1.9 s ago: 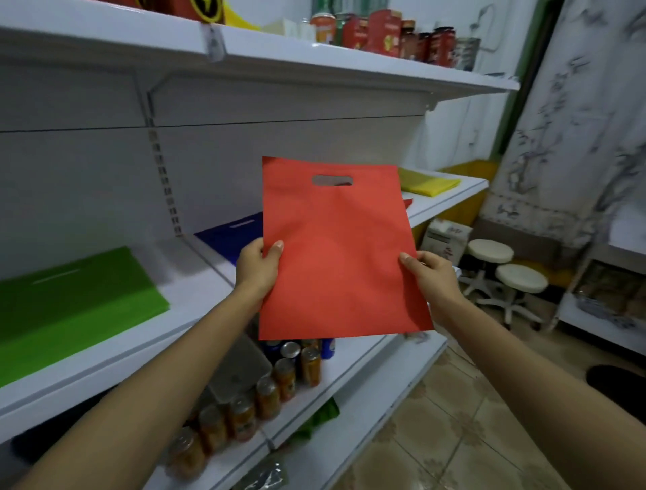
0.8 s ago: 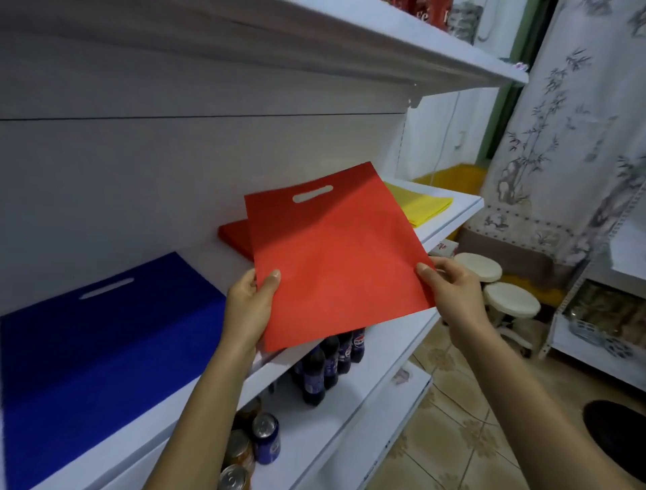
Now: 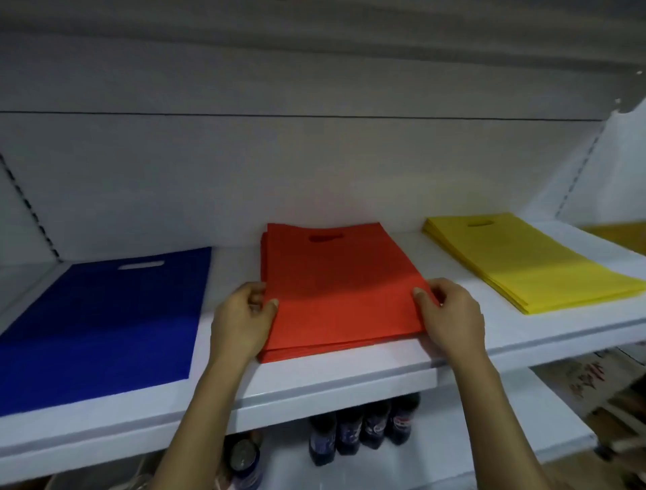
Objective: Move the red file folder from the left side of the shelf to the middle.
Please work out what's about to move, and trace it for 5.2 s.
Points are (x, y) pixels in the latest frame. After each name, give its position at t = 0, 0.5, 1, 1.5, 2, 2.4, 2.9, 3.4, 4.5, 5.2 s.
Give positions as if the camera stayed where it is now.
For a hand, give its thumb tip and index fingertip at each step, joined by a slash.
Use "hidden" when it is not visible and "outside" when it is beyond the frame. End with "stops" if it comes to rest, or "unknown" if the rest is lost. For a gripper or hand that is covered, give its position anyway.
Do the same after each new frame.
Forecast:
red flat bag with cut-out handle: (338, 280) (335, 282) (304, 282) stops
left hand: (273, 296)/(266, 283) (272, 303)/(258, 285) (244, 290)/(229, 268) outside unknown
right hand: (417, 285)/(417, 288) (400, 297)/(410, 287) (362, 271)/(374, 250) outside unknown

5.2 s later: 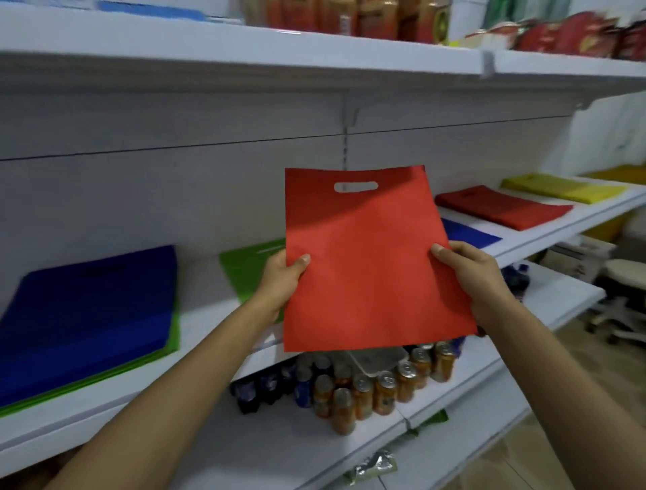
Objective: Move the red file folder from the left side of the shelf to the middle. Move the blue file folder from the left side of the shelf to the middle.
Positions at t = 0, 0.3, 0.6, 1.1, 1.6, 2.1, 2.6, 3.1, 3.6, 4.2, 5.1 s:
red flat bag with cut-out handle: (368, 260) (482, 253) (567, 252) (586, 217) (562, 190) (525, 192) (511, 205) stops
left hand: (306, 258)/(313, 254) (418, 248)/(423, 244) (500, 242)/(502, 242) (533, 210)/(535, 209) (521, 185)/(522, 182) (502, 199)/(485, 194) (497, 203)/(480, 204) (492, 207)/(483, 208) (490, 206)/(484, 205) (454, 241)/(438, 231) outside
right hand: (430, 244)/(430, 248) (560, 273)/(553, 281) outside/(645, 285) outside (630, 199)/(623, 204) (569, 181)/(564, 187) (548, 201)/(542, 197) (548, 198)/(540, 201) (547, 201)/(542, 203) (472, 217)/(457, 208) (244, 317)/(236, 313)

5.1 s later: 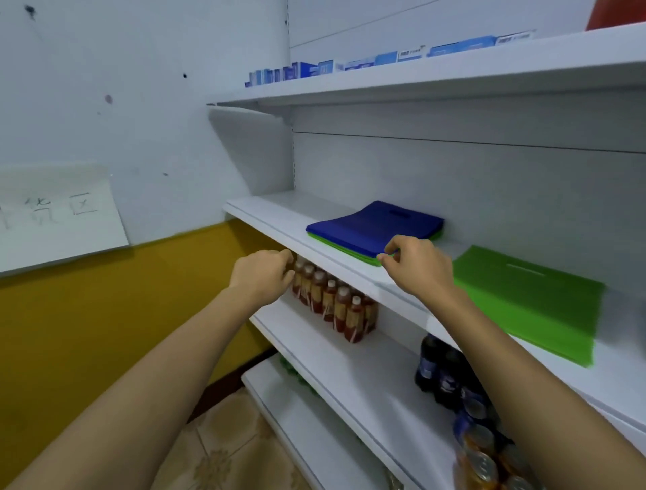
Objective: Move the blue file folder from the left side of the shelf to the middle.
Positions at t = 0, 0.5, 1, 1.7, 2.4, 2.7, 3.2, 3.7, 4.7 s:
blue flat bag with cut-out handle: (376, 227) (376, 227) (375, 233) (385, 229) (572, 304) outside outside outside outside
left hand: (294, 264)/(289, 256) (324, 231)/(323, 225) (350, 219)/(349, 220) (357, 217)/(361, 206) (479, 263)/(472, 263) (602, 329)/(600, 332) outside outside outside
right hand: (383, 250)/(388, 249) (391, 241)/(405, 241) (394, 238)/(409, 245) (402, 220)/(400, 221) outside outside outside outside outside

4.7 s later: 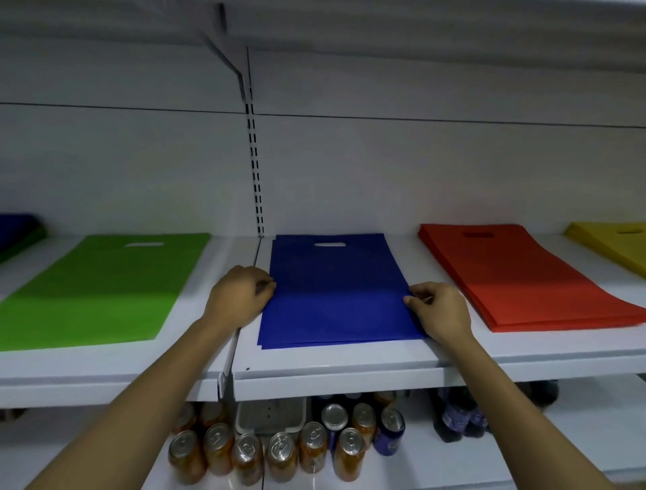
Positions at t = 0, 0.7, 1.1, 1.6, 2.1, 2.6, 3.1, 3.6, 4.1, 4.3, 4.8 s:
blue flat bag with cut-out handle: (14, 228) (14, 228) (14, 228) (14, 228) (14, 228) (14, 228) (23, 268) (28, 252) (88, 242) (145, 264) (271, 342)
left hand: (271, 284)/(271, 286) (241, 278)/(243, 272) (46, 306)/(28, 283) outside outside outside outside outside outside outside (128, 315)/(145, 327)
right hand: (408, 295)/(409, 289) (377, 275)/(386, 257) (198, 287)/(205, 262) outside outside outside outside outside outside (16, 325)/(5, 336) (269, 462)/(269, 463)

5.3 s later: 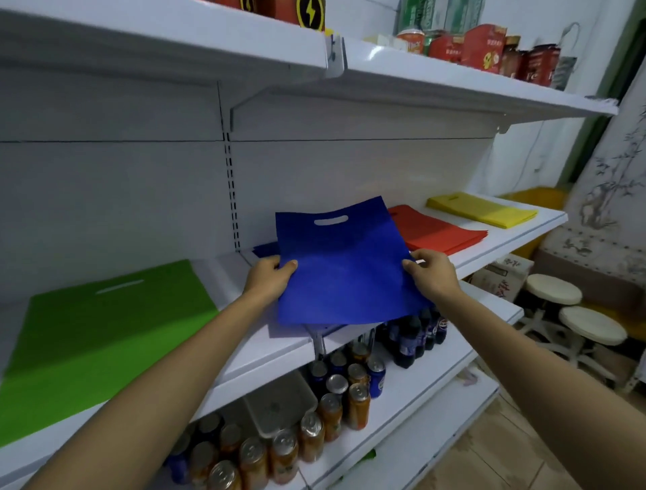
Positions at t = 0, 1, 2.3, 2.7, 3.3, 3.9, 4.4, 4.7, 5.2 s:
blue flat bag with cut-out handle: (345, 264) (325, 271) (317, 264) (331, 255) stops
left hand: (293, 261)/(292, 273) (304, 260)/(276, 250) (340, 291)/(305, 281) (197, 323)/(163, 313) unknown
right hand: (406, 257)/(402, 259) (382, 247)/(384, 239) (388, 274)/(378, 252) (283, 274)/(275, 263) outside outside outside outside outside

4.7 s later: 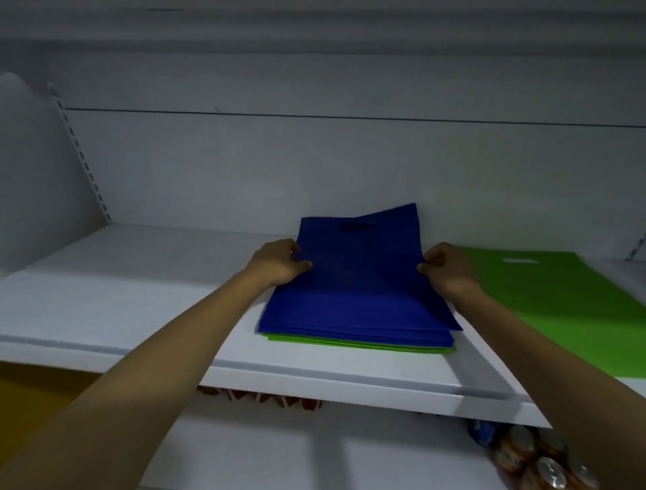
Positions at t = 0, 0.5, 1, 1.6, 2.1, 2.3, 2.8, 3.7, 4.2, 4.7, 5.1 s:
blue flat bag with cut-out handle: (360, 273) (371, 254) (462, 271) outside outside outside outside outside outside outside hidden
left hand: (314, 261)/(298, 248) (312, 239)/(304, 260) (392, 234)/(387, 250) outside outside outside outside outside outside outside outside
right hand: (418, 266)/(423, 261) (439, 248)/(448, 249) (545, 291)/(543, 297) outside outside outside outside outside outside outside outside

